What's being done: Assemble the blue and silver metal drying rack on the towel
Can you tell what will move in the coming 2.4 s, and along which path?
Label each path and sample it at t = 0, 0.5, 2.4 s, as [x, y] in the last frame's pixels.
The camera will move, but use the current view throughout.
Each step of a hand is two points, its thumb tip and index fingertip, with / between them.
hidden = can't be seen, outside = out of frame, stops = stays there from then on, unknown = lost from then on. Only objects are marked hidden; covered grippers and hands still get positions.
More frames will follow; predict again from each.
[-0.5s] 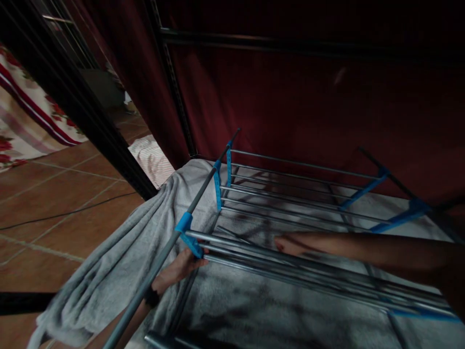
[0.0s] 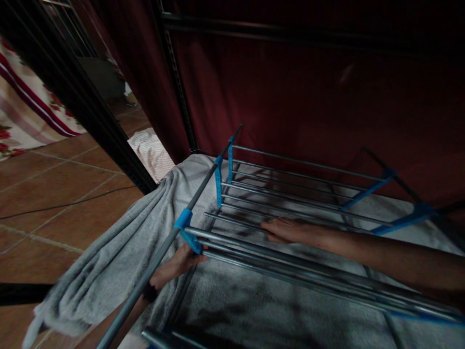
silver metal rod: [283, 234] [310, 228] [305, 272]
right hand: [270, 240]/[267, 239] [294, 236]/[291, 233] [278, 274]/[269, 264]

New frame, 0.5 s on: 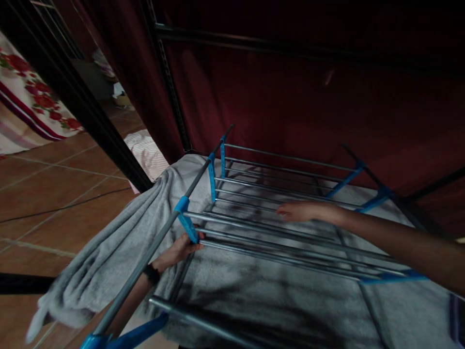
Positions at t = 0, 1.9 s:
silver metal rod: [294, 214] [291, 252]
right hand: [280, 222]/[279, 220] [267, 255]/[260, 249]

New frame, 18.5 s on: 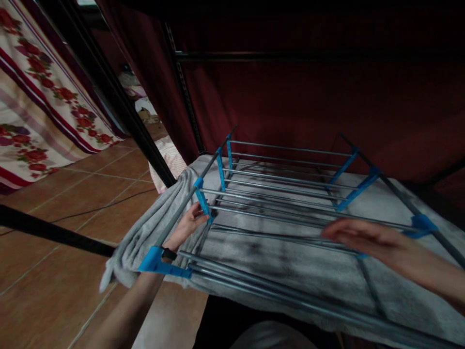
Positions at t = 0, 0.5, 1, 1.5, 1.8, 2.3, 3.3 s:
silver metal rod: [287, 223] [282, 221] [279, 218] [278, 217] [278, 218] [280, 217] [277, 220]
left hand: [210, 217]/[208, 203] [210, 211]/[210, 204] [212, 211]/[211, 207] [212, 212]/[211, 210] [211, 212]/[211, 210] [211, 213]/[212, 208] [216, 220]/[214, 212]

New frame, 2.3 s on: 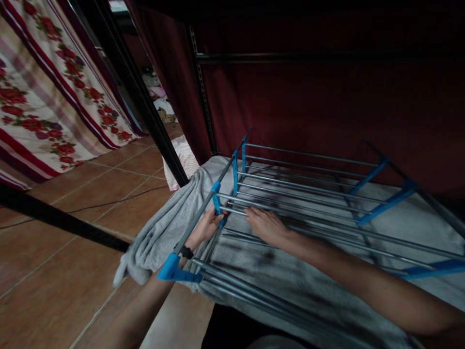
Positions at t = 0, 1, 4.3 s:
left hand: [223, 216]/[224, 211] [228, 224]/[226, 215] [230, 223]/[229, 209]
right hand: [248, 220]/[244, 216] [261, 233]/[260, 234] [341, 281]/[329, 273]

